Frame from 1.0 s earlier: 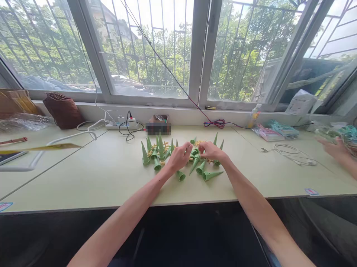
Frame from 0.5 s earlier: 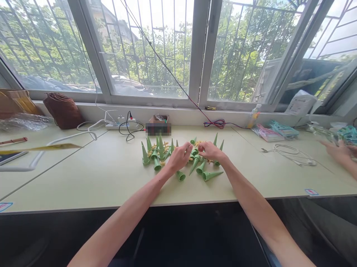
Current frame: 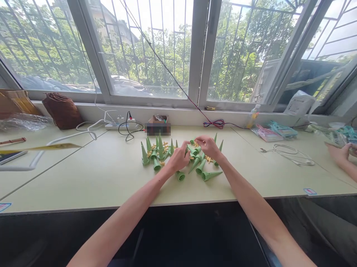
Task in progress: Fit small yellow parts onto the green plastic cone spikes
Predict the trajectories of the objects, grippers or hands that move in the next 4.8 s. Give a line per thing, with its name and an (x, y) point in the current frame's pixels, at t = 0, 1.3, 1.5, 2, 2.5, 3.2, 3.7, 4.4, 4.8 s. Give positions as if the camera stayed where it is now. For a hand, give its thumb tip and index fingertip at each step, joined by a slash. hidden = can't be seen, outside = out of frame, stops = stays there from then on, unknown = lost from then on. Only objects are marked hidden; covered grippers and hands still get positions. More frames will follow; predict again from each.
green plastic cone: (186, 150) (181, 144) stops
small yellow plastic part: hidden (191, 143) (189, 145) (187, 147) stops
left hand: (190, 151)/(192, 145) (186, 143)/(185, 142) stops
right hand: (197, 140)/(194, 143) (191, 145)/(191, 146) (190, 147)/(189, 146) (189, 148)/(189, 149) stops

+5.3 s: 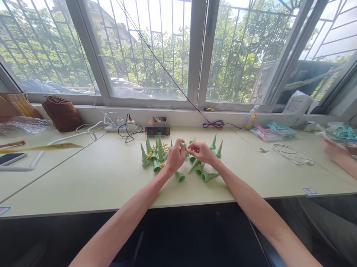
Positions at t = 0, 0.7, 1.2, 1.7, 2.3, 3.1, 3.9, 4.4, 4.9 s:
small yellow plastic part: (187, 151) (186, 151) (186, 150) (187, 150) (189, 147) (188, 147) (190, 148) (190, 147) (190, 144)
right hand: (187, 152)/(188, 152) (188, 151)/(191, 155) (187, 152)/(190, 154) (187, 152)/(189, 154) (189, 148)/(191, 151) (190, 147)/(189, 149) (191, 146)/(197, 153) (191, 144)/(197, 153) (194, 140)/(196, 152)

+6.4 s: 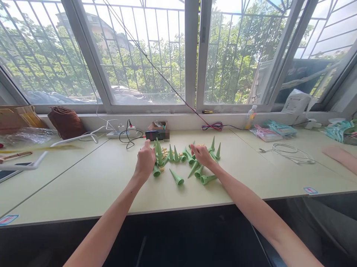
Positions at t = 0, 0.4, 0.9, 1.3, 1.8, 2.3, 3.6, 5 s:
left hand: (154, 149)/(151, 141) (152, 148)/(152, 142) (187, 155)/(189, 155) (187, 157)/(189, 159) (189, 160)/(190, 163) (195, 161)/(189, 170) (193, 163)/(188, 171) (193, 165)/(191, 168)
right hand: (191, 145)/(194, 157) (191, 145)/(194, 157) (192, 145)/(194, 156) (192, 146)/(196, 155) (193, 142)/(193, 143) (183, 144)/(182, 146) (181, 153)/(176, 152) (182, 151)/(180, 152)

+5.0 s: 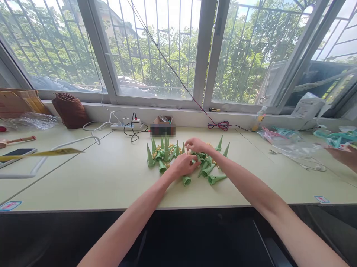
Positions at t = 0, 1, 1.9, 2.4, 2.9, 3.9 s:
left hand: (199, 162)/(196, 166) (200, 165)/(199, 167) (200, 166)/(198, 167) (200, 157)/(196, 163) (196, 150)/(196, 151) (198, 155)/(200, 150)
right hand: (187, 148)/(185, 148) (186, 150)/(181, 151) (182, 145)/(180, 147) (201, 138)/(202, 141) (202, 147)/(204, 150) (196, 143)/(196, 144)

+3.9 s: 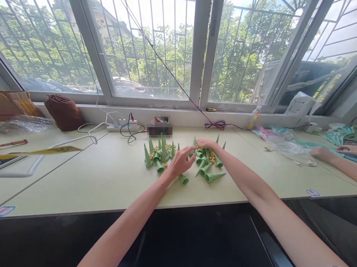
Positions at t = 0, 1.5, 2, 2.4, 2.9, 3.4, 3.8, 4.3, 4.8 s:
left hand: (195, 155)/(197, 149) (196, 155)/(198, 148) (194, 153)/(193, 143) (195, 153)/(194, 146) (193, 152)/(195, 148) (191, 146)/(191, 146) (190, 145)/(192, 147) (192, 146)/(192, 149) (194, 148)/(192, 149)
right hand: (194, 143)/(193, 144) (195, 147)/(196, 144) (200, 136)/(201, 136) (197, 146)/(194, 146) (195, 148)/(191, 146) (196, 146)/(194, 146) (195, 146)/(193, 150) stops

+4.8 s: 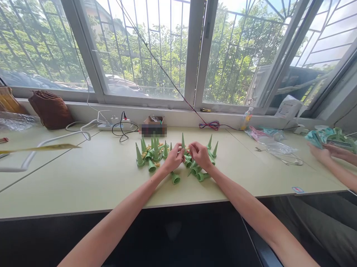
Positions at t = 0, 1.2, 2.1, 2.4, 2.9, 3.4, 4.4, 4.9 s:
green plastic cone: (183, 143) (182, 149) stops
left hand: (187, 148)/(185, 149) (187, 153)/(186, 153) (186, 152)/(185, 154) (187, 153)/(186, 153) (188, 153)/(186, 154) (188, 153)/(186, 153) (190, 156)/(186, 152) (190, 155)/(187, 154)
right hand: (190, 145)/(189, 150) (188, 148)/(187, 152) (187, 149)/(186, 150) (188, 149)/(186, 151) (188, 148)/(191, 155) (188, 147)/(194, 156) stops

